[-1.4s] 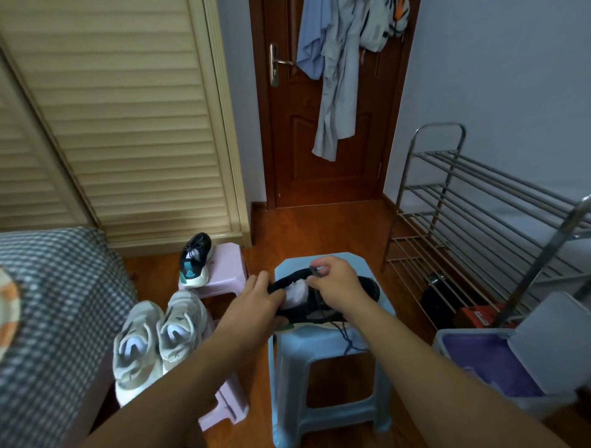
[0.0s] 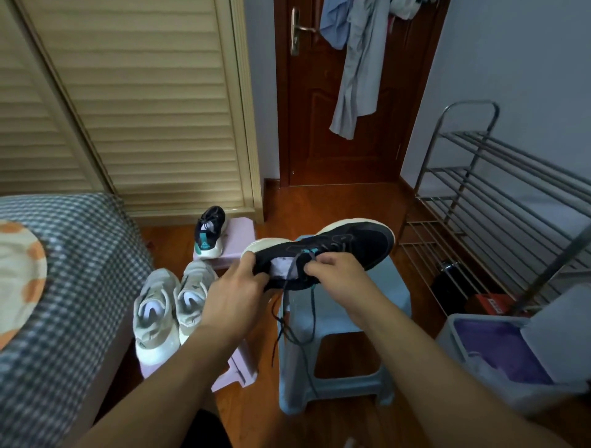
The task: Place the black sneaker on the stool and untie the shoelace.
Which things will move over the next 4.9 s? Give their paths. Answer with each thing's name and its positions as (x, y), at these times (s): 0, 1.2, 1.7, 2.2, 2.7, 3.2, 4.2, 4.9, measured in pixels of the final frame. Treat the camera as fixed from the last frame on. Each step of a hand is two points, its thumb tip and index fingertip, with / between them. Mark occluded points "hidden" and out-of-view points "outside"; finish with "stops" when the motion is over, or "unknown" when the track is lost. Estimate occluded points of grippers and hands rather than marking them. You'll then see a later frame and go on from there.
black sneaker with teal accents: (319, 255) (245, 250) (323, 263) (319, 270) (297, 267) (267, 255) (314, 266) (316, 267)
gray shoelace: (297, 296) (302, 280) (307, 293) (314, 306) (341, 281) (310, 280) (325, 278) (334, 273)
left hand: (272, 297)/(259, 290) (217, 284)/(201, 282) (267, 298)/(263, 288) (260, 293)/(255, 286) (250, 288)/(239, 284) (227, 284)/(214, 285) (264, 291)/(255, 285) (269, 294)/(260, 288)
right hand: (305, 268)/(313, 277) (398, 335)/(388, 329) (316, 265)/(326, 265) (313, 285)/(320, 289) (405, 277)/(414, 298) (405, 306)/(411, 324) (367, 262)/(378, 276) (370, 238)/(366, 244)

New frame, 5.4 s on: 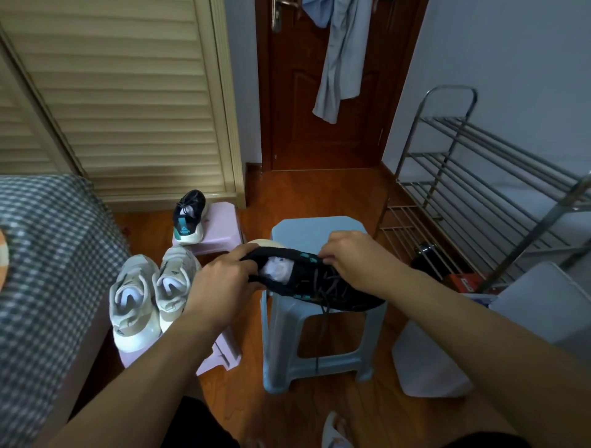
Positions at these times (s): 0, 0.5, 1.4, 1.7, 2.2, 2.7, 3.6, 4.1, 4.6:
black sneaker with teal accents: (314, 279) (312, 280) (312, 251) (317, 247) (320, 245) (319, 247) (297, 256) (286, 244) (272, 247)
gray shoelace: (325, 291) (323, 286) (326, 245) (339, 247) (338, 245) (338, 242) (315, 272) (311, 258) (308, 273)
left hand: (259, 285)/(255, 278) (259, 292)/(252, 284) (262, 283)/(255, 281) (262, 277)/(253, 272) (275, 282)/(261, 276) (278, 284)/(263, 277) (253, 271)/(236, 271) (250, 272)/(236, 281) (237, 269)/(223, 275)
right hand: (323, 256)/(316, 258) (310, 252)/(302, 250) (313, 260)/(317, 269) (320, 261)/(320, 261) (325, 260)/(324, 256) (323, 257)/(326, 250) (323, 280)/(320, 284) (328, 279)/(322, 286) (343, 329)/(344, 340)

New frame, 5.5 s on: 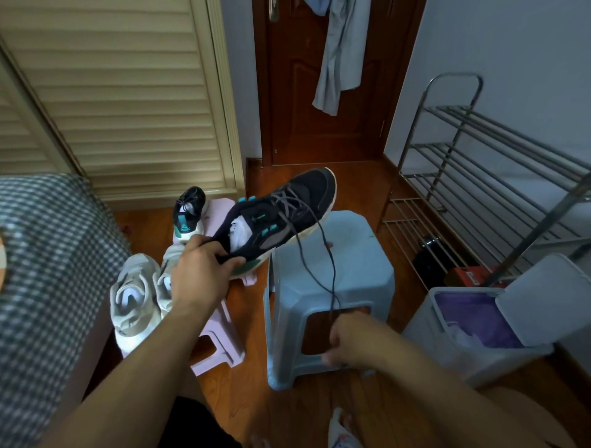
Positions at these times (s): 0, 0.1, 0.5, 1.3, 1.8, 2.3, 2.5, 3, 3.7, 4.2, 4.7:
black sneaker with teal accents: (272, 219) (283, 229) (304, 235) (304, 260) (304, 263) (299, 256) (304, 266) (307, 269) (312, 255) stops
gray shoelace: (314, 249) (310, 247) (321, 257) (327, 281) (327, 277) (338, 261) (330, 274) (331, 262) (337, 244) (333, 259) (334, 258)
left hand: (242, 257)/(226, 259) (242, 262)/(228, 260) (251, 270)/(239, 260) (257, 278)/(247, 269) (258, 279)/(248, 271) (255, 278)/(245, 273) (256, 286)/(246, 279) (259, 291)/(250, 288) (267, 283)/(256, 280) (262, 278)/(249, 275) (264, 275)/(248, 280)
right hand: (323, 357)/(334, 352) (318, 286)/(321, 283) (323, 231)/(331, 237) (324, 244)/(317, 227) (325, 245)/(322, 244) (325, 232)/(313, 227) (332, 234)/(324, 237) (337, 215)/(324, 192) (322, 249)/(326, 260) (329, 267)/(328, 275) (326, 271)/(323, 273)

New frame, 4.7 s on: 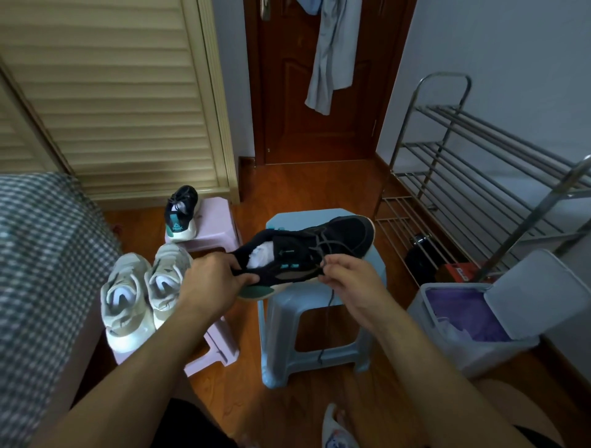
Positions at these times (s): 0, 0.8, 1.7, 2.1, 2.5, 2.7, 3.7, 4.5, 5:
black sneaker with teal accents: (303, 254) (298, 250) (286, 232) (307, 245) (306, 253) (303, 255) (304, 251) (276, 267) (278, 247)
gray shoelace: (326, 254) (331, 251) (328, 239) (348, 249) (343, 240) (332, 247) (334, 260) (300, 260) (304, 248)
left hand: (256, 272)/(241, 277) (254, 275)/(240, 271) (248, 261)/(234, 260) (264, 272)/(250, 271) (264, 279)/(252, 275) (260, 277)/(247, 274) (253, 278)/(244, 269) (225, 285)/(219, 279) (226, 272)/(217, 268)
right hand: (318, 268)/(315, 269) (342, 254)/(337, 255) (349, 260)/(347, 271) (365, 256)/(355, 270) (319, 258)/(327, 248) (332, 268)/(330, 261) (333, 244)/(337, 253) (321, 286)/(327, 248) (329, 265)/(331, 249)

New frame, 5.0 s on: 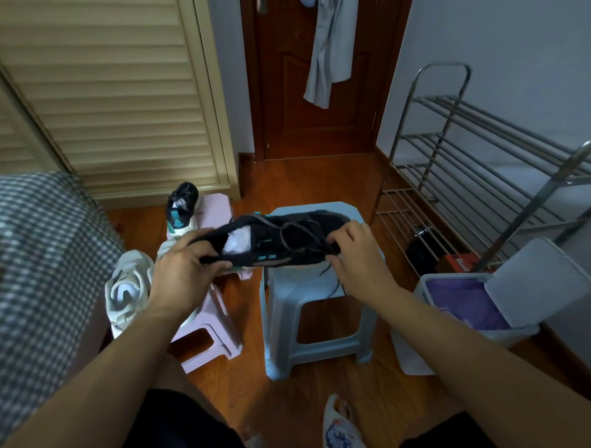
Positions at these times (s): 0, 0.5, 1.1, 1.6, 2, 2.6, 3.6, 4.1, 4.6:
black sneaker with teal accents: (277, 240) (289, 220) (287, 221) (310, 254) (318, 253) (314, 253) (319, 255) stops
gray shoelace: (303, 240) (326, 231) (324, 220) (333, 261) (388, 248) (333, 245) (450, 219) (472, 279) (450, 303)
left hand: (226, 266)/(218, 261) (245, 256)/(234, 252) (249, 258)/(236, 255) (294, 257)/(300, 211) (308, 271)/(326, 227) (309, 264)/(322, 245) (307, 266)/(321, 248) (308, 266)/(321, 248) (316, 268)/(326, 240)
right hand: (329, 257)/(330, 241) (341, 207)/(330, 224) (332, 228)/(346, 230) (352, 246)/(351, 257) (459, 221)/(447, 230) (344, 265)/(356, 246) (463, 201)/(450, 215) (484, 238)/(483, 244) (421, 239)/(417, 241)

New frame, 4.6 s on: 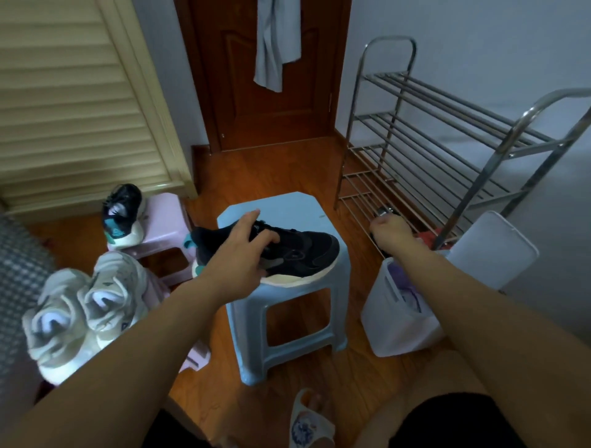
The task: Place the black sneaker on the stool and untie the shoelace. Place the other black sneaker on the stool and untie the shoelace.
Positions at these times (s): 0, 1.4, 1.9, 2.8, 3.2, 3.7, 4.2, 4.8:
black sneaker with teal accents: (270, 252) (156, 195) (135, 197) (155, 188) stops
black sneaker with teal accents: (124, 215) (113, 204) (69, 172) (266, 244) (266, 241) (261, 240) (277, 242) (269, 244)
gray shoelace: hidden (111, 196) (62, 164) (255, 224) (252, 220) (250, 221) (270, 223) (260, 224)
left hand: (266, 270)/(275, 237) (121, 218)/(113, 215) (69, 196)/(62, 189) (236, 234)/(232, 228) (227, 203)/(235, 204) (244, 216)/(243, 199) (244, 215)/(245, 200) (256, 225)/(253, 209)
right hand: (376, 225)/(374, 227) (167, 222)/(170, 201) (154, 216)/(148, 198) (286, 213)/(274, 206) (263, 212)/(247, 204) (261, 201)/(261, 207) (307, 193)/(306, 178) (259, 206)/(246, 212)

